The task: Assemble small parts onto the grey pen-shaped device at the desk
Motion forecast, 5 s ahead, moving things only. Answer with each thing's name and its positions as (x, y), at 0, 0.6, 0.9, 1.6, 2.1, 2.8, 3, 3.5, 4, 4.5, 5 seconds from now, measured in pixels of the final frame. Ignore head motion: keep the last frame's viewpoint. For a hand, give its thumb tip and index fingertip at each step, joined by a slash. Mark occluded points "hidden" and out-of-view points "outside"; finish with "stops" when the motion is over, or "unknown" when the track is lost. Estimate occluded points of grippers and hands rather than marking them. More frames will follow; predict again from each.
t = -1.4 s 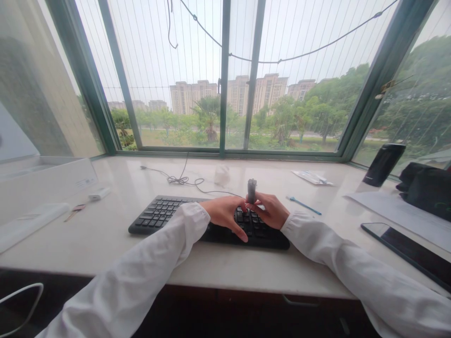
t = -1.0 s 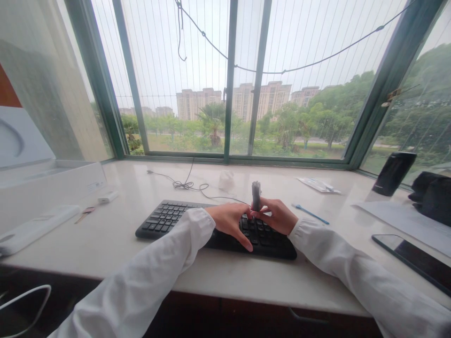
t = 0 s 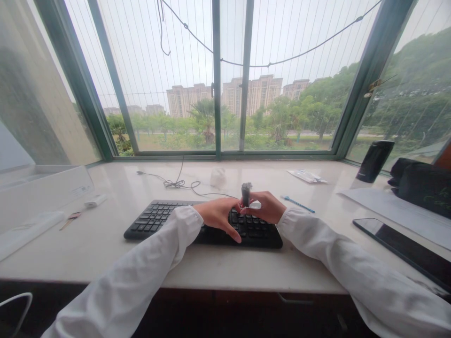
left hand: (241, 243)/(243, 215) (240, 243)/(243, 215) (241, 244)/(241, 215) (240, 244)/(242, 215) (246, 229)/(239, 215) (243, 216)/(241, 215) (243, 216)/(241, 215) (244, 216)/(241, 215) (244, 216)/(241, 214) (241, 217)/(241, 214) (238, 218)/(241, 214)
right hand: (242, 212)/(242, 207) (242, 209)/(240, 208) (243, 208)/(242, 206) (243, 206)/(241, 205) (242, 203)/(241, 204) (242, 203)/(242, 203) (243, 203)/(242, 203) (243, 202)/(243, 203) (242, 203)/(242, 202) (242, 208)/(240, 203) (240, 207)/(236, 204)

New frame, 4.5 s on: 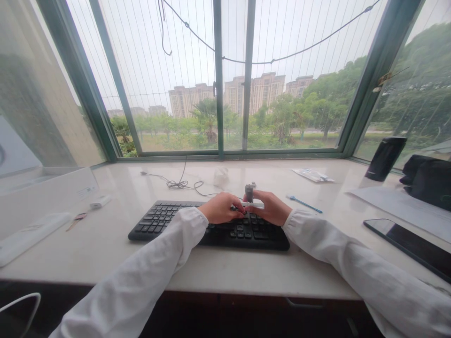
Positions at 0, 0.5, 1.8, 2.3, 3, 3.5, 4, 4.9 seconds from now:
grey pen-shaped tool: (249, 194) (248, 192) (251, 190) (251, 190) (253, 190) (257, 183) (257, 176) (257, 179)
left hand: (245, 217)/(245, 214) (243, 218)/(245, 214) (242, 215)/(246, 213) (243, 213)/(246, 214) (249, 218)/(246, 213) (249, 214)/(248, 214) (245, 196)/(244, 198) (249, 205)/(246, 199)
right hand: (246, 208)/(244, 202) (244, 207)/(240, 204) (245, 209)/(242, 205) (244, 206)/(243, 204) (246, 205)/(245, 204) (251, 193)/(252, 194) (254, 186)/(253, 194) (246, 199)/(257, 193)

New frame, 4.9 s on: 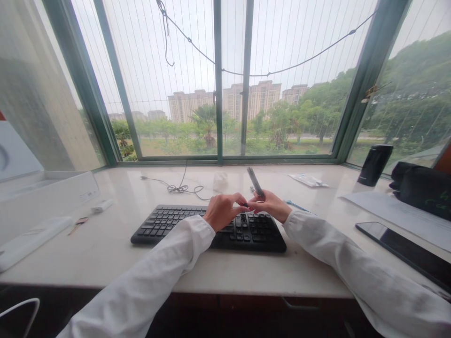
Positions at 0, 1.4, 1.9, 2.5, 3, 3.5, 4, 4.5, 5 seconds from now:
grey pen-shaped tool: (256, 185) hidden (265, 181) (258, 179) (260, 195) (260, 198) (258, 196) (267, 204) (268, 204)
small black keycap: (246, 205) hidden (253, 194) stops
left hand: (248, 209)/(245, 204) (241, 203)/(242, 199) (240, 203)/(242, 199) (235, 201)/(234, 202) (237, 203)/(237, 204) stops

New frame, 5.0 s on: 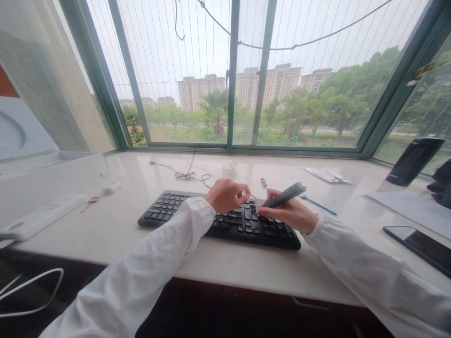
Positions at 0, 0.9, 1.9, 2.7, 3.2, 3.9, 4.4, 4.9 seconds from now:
grey pen-shaped tool: (283, 197) (277, 192) (280, 204) (276, 202) (265, 199) (250, 194) (253, 195) (261, 201)
right hand: (258, 211)/(268, 209) (260, 213)/(259, 206) (263, 220)/(261, 212) (260, 220)/(259, 211) (254, 218)/(255, 212) (251, 216)/(248, 204) (253, 219)/(251, 206) (257, 222)/(256, 211)

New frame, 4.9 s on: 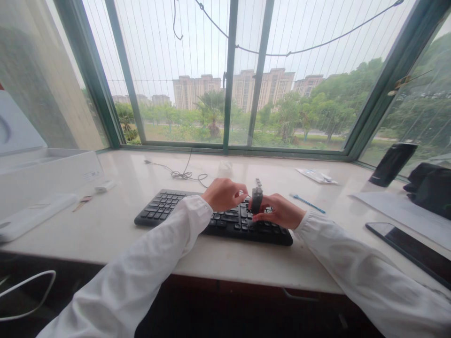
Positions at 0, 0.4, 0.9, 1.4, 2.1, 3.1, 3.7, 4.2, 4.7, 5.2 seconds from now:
grey pen-shaped tool: (256, 200) (263, 200) (270, 196) (281, 189) (274, 182) (275, 191) (268, 196) (267, 195) (267, 194) (267, 200)
left hand: (244, 195)/(246, 196) (246, 197)/(246, 197) (246, 200)/(246, 199) (245, 200)/(244, 199) (251, 215)/(249, 209) (253, 212)/(246, 212) (245, 213)/(241, 214) (243, 213)/(238, 212) (243, 213)/(238, 213) (242, 217)/(240, 218)
right hand: (252, 220)/(251, 210) (252, 219)/(252, 211) (253, 217)/(254, 212) (258, 208)/(259, 203) (262, 192)/(260, 197) (257, 207)/(266, 204) (249, 209)/(266, 211) (249, 208)/(263, 212) (249, 208)/(262, 212) (250, 212)/(260, 214)

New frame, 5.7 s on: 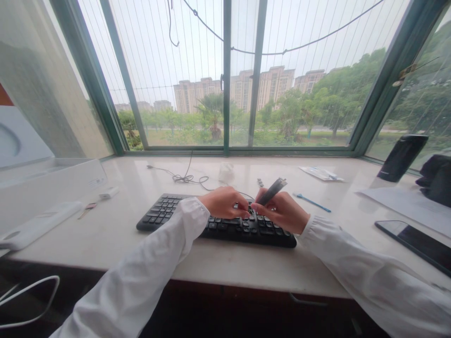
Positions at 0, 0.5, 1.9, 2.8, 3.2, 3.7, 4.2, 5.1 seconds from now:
grey pen-shaped tool: (271, 192) (269, 187) (254, 192) (255, 190) (254, 192) (269, 192) (271, 196) (270, 198)
right hand: (253, 207)/(258, 211) (256, 204)/(255, 205) (254, 213)/(252, 208) (251, 211)/(251, 207) (252, 212)/(251, 208) (257, 213)/(256, 209) stops

